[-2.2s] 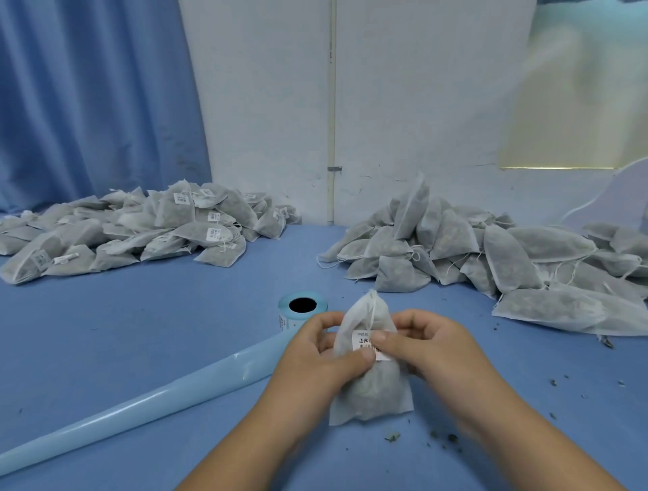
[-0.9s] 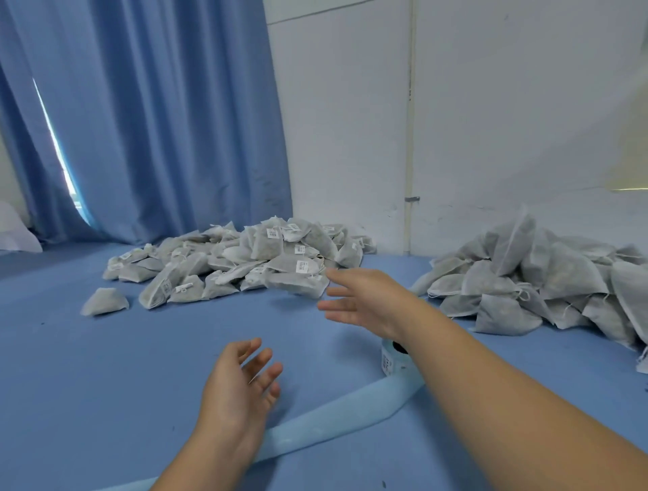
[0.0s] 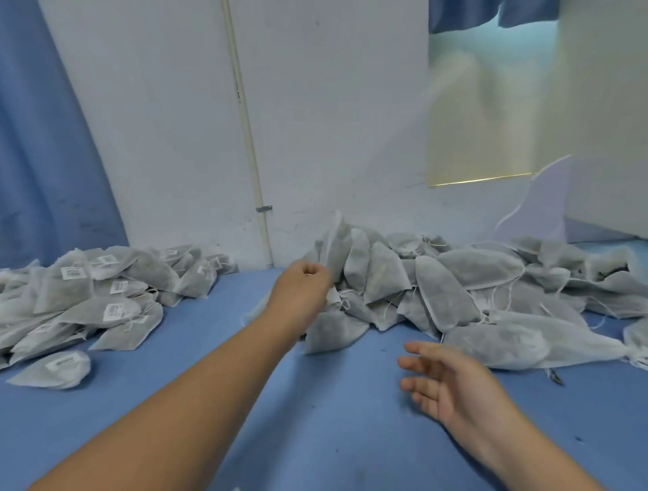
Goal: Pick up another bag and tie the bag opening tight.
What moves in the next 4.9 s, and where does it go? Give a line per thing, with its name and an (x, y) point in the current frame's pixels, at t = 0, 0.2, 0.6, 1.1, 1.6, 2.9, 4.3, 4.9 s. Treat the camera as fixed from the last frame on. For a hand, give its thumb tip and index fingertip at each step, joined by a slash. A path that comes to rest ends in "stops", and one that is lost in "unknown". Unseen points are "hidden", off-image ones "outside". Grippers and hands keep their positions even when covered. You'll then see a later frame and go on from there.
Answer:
white mesh drawstring bag: (334, 246) (334, 246) (340, 239) (342, 272) outside outside outside outside
left hand: (323, 272)/(329, 275) (329, 244)/(322, 238) (349, 229)/(332, 233) (341, 244)/(340, 251) (349, 421)/(356, 432) (340, 455)/(356, 471) (324, 445)/(314, 468) (329, 462)/outside
right hand: (413, 353)/(400, 350) (410, 353)/(397, 352) (409, 353)/(399, 352) (405, 356)/(393, 355) (374, 368)/(340, 371) (361, 411)/(363, 422) (327, 444)/(329, 460) (332, 476)/outside

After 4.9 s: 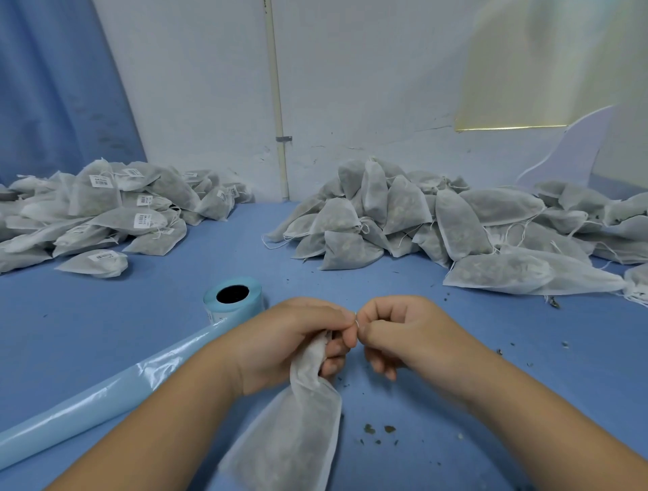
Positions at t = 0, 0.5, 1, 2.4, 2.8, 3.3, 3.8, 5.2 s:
white mesh drawstring bag: (291, 430) (284, 426) (288, 418) (304, 418) (308, 415) (305, 422) (294, 420) (341, 350)
left hand: (356, 324)/(349, 349) (354, 324)/(359, 343) (360, 311)/(355, 330) (355, 295)/(353, 326) (355, 292)/(351, 323) (356, 305)/(352, 328) (362, 311)/(355, 336) (348, 319)/(347, 330)
right hand: (357, 336)/(349, 347) (366, 341)/(360, 347) (361, 320)/(354, 313) (360, 317)/(363, 315) (350, 316)/(350, 327) (364, 319)/(370, 337) (397, 285)/(404, 296) (352, 334)/(336, 336)

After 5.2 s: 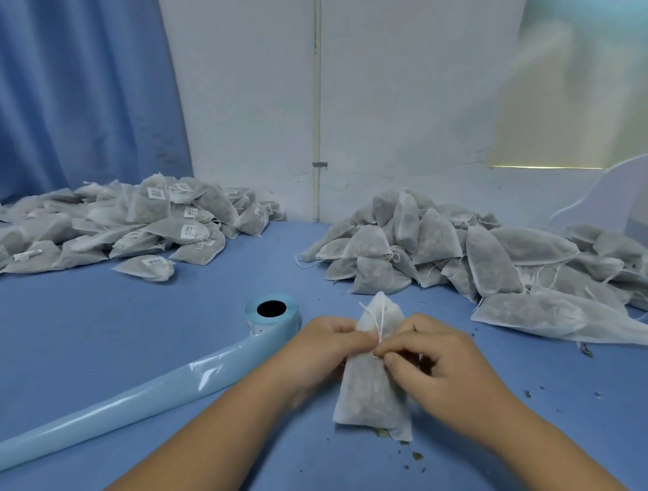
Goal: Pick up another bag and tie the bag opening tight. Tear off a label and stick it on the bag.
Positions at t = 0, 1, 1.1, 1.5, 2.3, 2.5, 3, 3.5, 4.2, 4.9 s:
white mesh drawstring bag: (374, 373) (233, 368) (232, 368) (216, 360) (258, 362) (259, 365) (258, 371) (258, 374) (262, 359) (304, 406)
light blue label roll: (272, 318) (272, 317) (269, 316) (280, 314) (289, 322) (290, 321) (291, 322) (293, 321) (272, 321) (272, 321)
white barcode label: hidden hidden hidden (307, 329) (307, 329) (308, 333) (310, 332) (316, 336) (331, 314) (325, 306)
left hand: (383, 344)/(378, 354) (238, 337)/(222, 342) (237, 334)/(221, 341) (213, 320)/(201, 331) (259, 335)/(244, 339) (259, 336)/(238, 342) (262, 341)/(247, 343) (263, 343)/(246, 346) (259, 323)/(237, 336) (311, 378)/(329, 366)
right hand: (385, 358)/(371, 359) (286, 332)/(253, 309) (284, 329)/(261, 303) (289, 333)/(282, 319) (298, 343)/(300, 323) (299, 332)/(304, 328) (304, 323)/(306, 330) (312, 330)/(312, 316) (332, 324)/(333, 302) (331, 327)/(319, 307)

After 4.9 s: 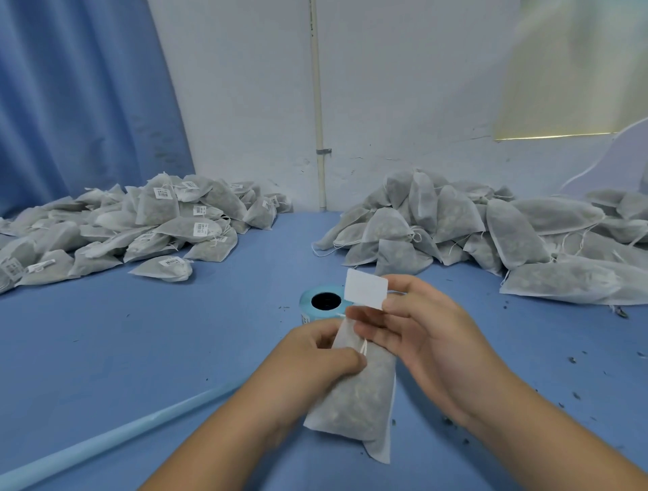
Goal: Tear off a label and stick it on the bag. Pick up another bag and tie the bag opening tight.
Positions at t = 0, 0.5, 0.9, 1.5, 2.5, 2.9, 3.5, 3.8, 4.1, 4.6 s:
white mesh drawstring bag: (357, 390) (348, 348) (354, 350) (365, 355) (353, 335) (242, 268) hidden hidden hidden hidden
white barcode label: (366, 289) (398, 308) (372, 320) (369, 332) (351, 304) (236, 253) hidden hidden hidden hidden
left hand: (363, 361)/(376, 348) (355, 333)/(342, 312) (354, 334)/(345, 320) (365, 340)/(374, 329) (352, 310)/(359, 307) (211, 280)/(243, 267) (242, 271)/(261, 273) (318, 278)/(327, 280) (401, 299)/(408, 304) (402, 309)/(411, 309)
right hand: (382, 307)/(363, 290) (399, 316)/(396, 284) (372, 336)/(367, 300) (364, 338)/(356, 295) (362, 297)/(348, 322) (249, 274)/(257, 278) (298, 257)/(289, 261) (345, 274)/(336, 277) (402, 290)/(393, 293) (411, 224)/(408, 200)

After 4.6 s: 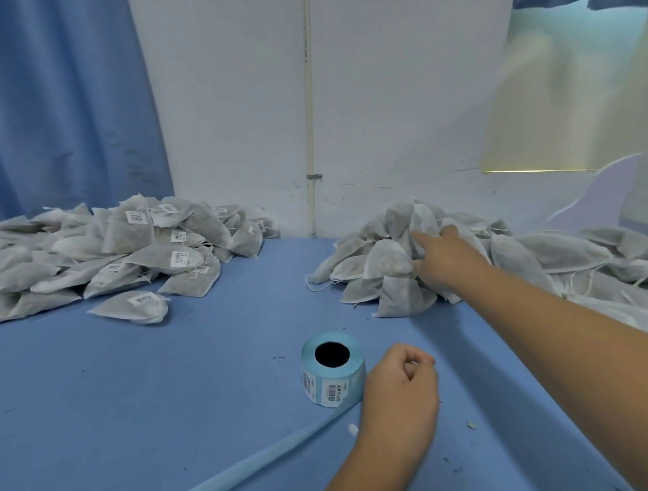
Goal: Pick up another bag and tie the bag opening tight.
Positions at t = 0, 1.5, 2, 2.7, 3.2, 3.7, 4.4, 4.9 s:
white mesh drawstring bag: (423, 229) (450, 451) (408, 476) outside outside outside outside outside
left hand: (422, 365)/(435, 367) (466, 376)/(481, 411) (470, 419)/(465, 415) (497, 393)/(510, 430) (508, 428)/(527, 451) (504, 376)/(518, 380) (533, 412)/(544, 446) (497, 392)/(502, 408)
right hand: (417, 260)/(412, 234) (503, 368)/(471, 309) (470, 399)/(482, 419) (498, 385)/(516, 401) (517, 389)/(517, 394) (511, 369)/(504, 392) (502, 381)/(509, 402) (518, 365)/(526, 380)

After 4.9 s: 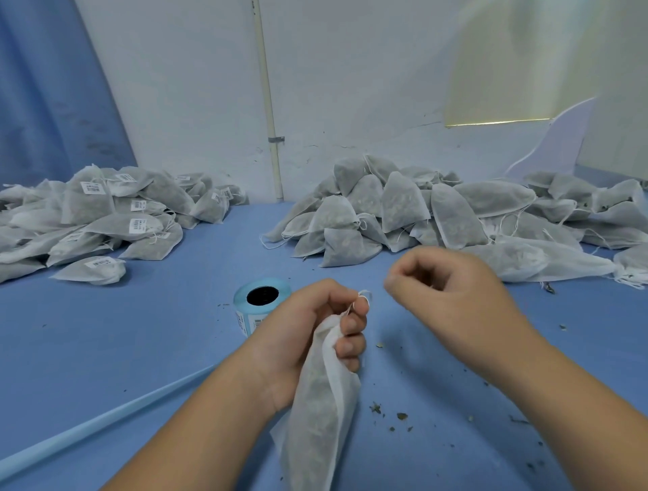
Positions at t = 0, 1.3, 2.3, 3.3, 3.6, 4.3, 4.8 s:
white mesh drawstring bag: (320, 407) (294, 426) (330, 415) (336, 415) (333, 428) stops
left hand: (363, 303)/(363, 315) (385, 326)/(384, 339) (380, 295)/(385, 323) (378, 295)/(365, 323) (387, 323)/(364, 343) (382, 315)/(371, 342) (375, 301)/(372, 337)
right hand: (386, 282)/(390, 293) (387, 338)/(375, 343) (390, 303)/(392, 311) (361, 320)/(374, 321) (367, 344)/(376, 337) (371, 326)/(371, 328) (367, 327)/(377, 336)

